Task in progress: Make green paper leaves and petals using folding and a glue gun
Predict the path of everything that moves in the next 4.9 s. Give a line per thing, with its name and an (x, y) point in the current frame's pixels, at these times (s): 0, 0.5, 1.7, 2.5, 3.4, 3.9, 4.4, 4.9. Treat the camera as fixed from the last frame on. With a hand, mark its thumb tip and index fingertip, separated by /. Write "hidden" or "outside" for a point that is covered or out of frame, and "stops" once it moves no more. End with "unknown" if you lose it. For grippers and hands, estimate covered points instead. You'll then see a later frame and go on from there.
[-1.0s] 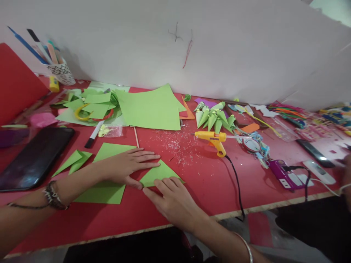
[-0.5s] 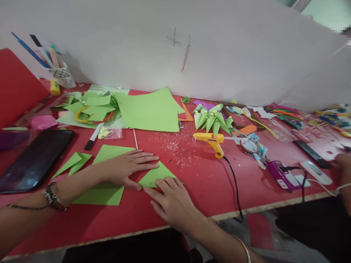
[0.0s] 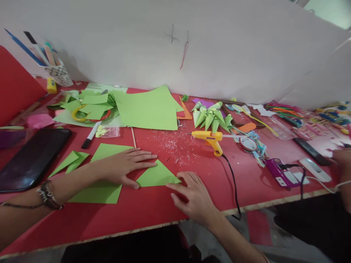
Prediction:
folded green paper square: (157, 175) (158, 175) (168, 168) (156, 175) (149, 188) (145, 182) (147, 177) (149, 175)
left hand: (138, 188)/(156, 164) (138, 187)/(157, 164) (160, 169)/(162, 169) (130, 159)/(126, 167) (149, 174)/(140, 183) (137, 173)/(133, 179) (140, 170)/(141, 172) (126, 163)/(124, 169)
right hand: (174, 194)/(167, 185) (185, 191)/(181, 179) (172, 167)/(169, 160) (176, 165)/(180, 177) (156, 174)/(157, 177) (179, 164)/(177, 169) (151, 172)/(154, 173) (161, 168)/(166, 176)

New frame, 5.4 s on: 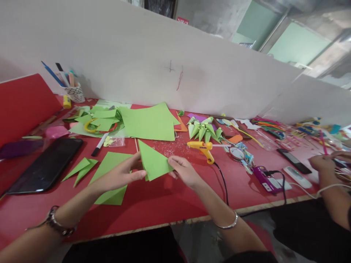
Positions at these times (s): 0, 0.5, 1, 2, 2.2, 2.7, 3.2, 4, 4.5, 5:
folded green paper square: (153, 162) (146, 162) (143, 159) (150, 161) (149, 163) (143, 166) (149, 154) (153, 153) (154, 151) (152, 155)
left hand: (146, 170)/(154, 154) (142, 158)/(151, 152) (140, 150)/(147, 152) (145, 157)/(147, 158) (145, 158)/(146, 161) (141, 157)/(141, 162) unknown
right hand: (169, 159)/(171, 168) (158, 159)/(159, 167) (151, 168)/(149, 155) (158, 157)/(155, 162) (157, 159)/(154, 162) (162, 165)/(149, 159) (159, 158)/(160, 156) (162, 156)/(162, 153) (156, 160)/(156, 164) (155, 162)/(156, 166)

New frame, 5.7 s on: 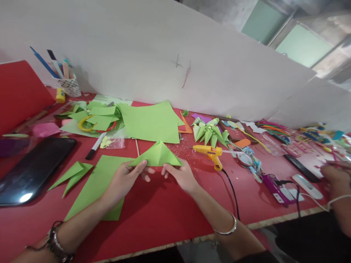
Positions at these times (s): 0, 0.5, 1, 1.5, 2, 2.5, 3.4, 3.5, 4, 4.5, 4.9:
folded green paper square: (158, 156) (157, 160) (163, 170) (161, 163) (160, 165) (157, 168) (160, 163) (159, 164) (157, 168) stops
left hand: (149, 161)/(153, 172) (153, 170)/(149, 181) (155, 171)/(153, 173) (155, 171)/(152, 174) (155, 173)/(153, 174) (155, 179)/(154, 183) unknown
right hand: (164, 165)/(164, 170) (162, 169)/(163, 172) (160, 175)/(162, 176) (158, 174)/(158, 173) (159, 175)/(159, 178) (160, 175)/(158, 182) (163, 168)/(163, 163) (163, 169)/(163, 164) (162, 168)/(162, 167) (161, 170)/(165, 171) (162, 169)/(163, 171)

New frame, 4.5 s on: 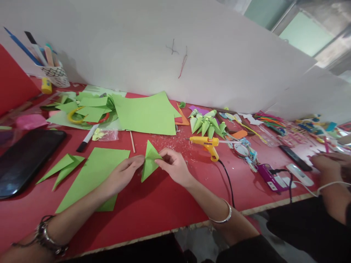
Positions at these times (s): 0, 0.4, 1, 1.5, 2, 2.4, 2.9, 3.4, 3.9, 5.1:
folded green paper square: (150, 160) (149, 159) (150, 157) (150, 156) (154, 159) (152, 162) (151, 163) (148, 165) (145, 167) (144, 168)
left hand: (144, 160)/(141, 173) (151, 162)/(151, 172) (151, 164)/(149, 168) (151, 164)/(149, 159) (150, 164)/(148, 173) (150, 163)/(149, 175) (150, 164)/(145, 177) (150, 165)/(144, 177) (150, 167)/(136, 179) (149, 165)/(130, 177)
right hand: (155, 161)/(159, 162) (156, 160)/(158, 163) (153, 162)/(159, 164) (153, 162)/(157, 156) (154, 161)/(155, 173) (152, 164)/(155, 176) (151, 166)/(155, 177) (152, 165)/(158, 178) (153, 166)/(160, 179) (149, 174)/(153, 185)

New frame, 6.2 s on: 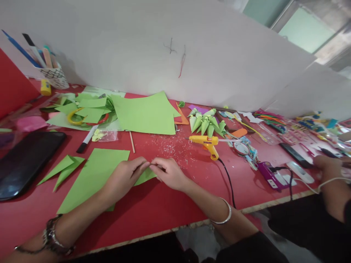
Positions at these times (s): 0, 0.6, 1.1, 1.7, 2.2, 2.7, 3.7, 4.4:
folded green paper square: (146, 175) (150, 162) (146, 170) (145, 166) (151, 171) (151, 168) (144, 168) (145, 160)
left hand: (148, 165)/(143, 173) (142, 158)/(136, 172) (147, 163)/(142, 171) (148, 162)/(138, 170) (151, 170)/(144, 178) (147, 162)/(141, 166) (139, 158)/(139, 168) (147, 167)/(152, 165)
right hand: (150, 167)/(153, 174) (156, 158)/(157, 165) (150, 169)/(152, 174) (152, 164)/(155, 170) (152, 164)/(153, 168) (156, 161)/(159, 166) (151, 169)/(146, 162) (154, 167)/(150, 162)

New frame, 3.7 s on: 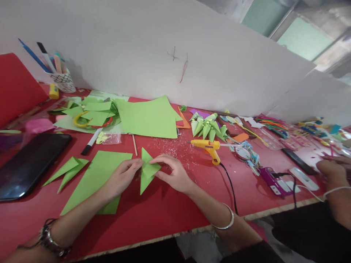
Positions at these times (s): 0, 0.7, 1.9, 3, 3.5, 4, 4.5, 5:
folded green paper square: (148, 170) (148, 162) (151, 165) (149, 164) (151, 162) (149, 165) (152, 162) (152, 163)
left hand: (142, 160)/(142, 170) (150, 169)/(154, 168) (149, 164)/(144, 167) (150, 163)/(139, 172) (151, 164)/(141, 174) (147, 160)/(150, 167) (150, 166)/(144, 178) (156, 169)/(150, 180)
right hand: (154, 172)/(150, 164) (157, 169)/(153, 165) (159, 159)/(151, 163) (157, 162)/(157, 169) (159, 162)/(154, 154) (153, 175)/(146, 160) (157, 163)/(157, 163) (156, 164)/(158, 164)

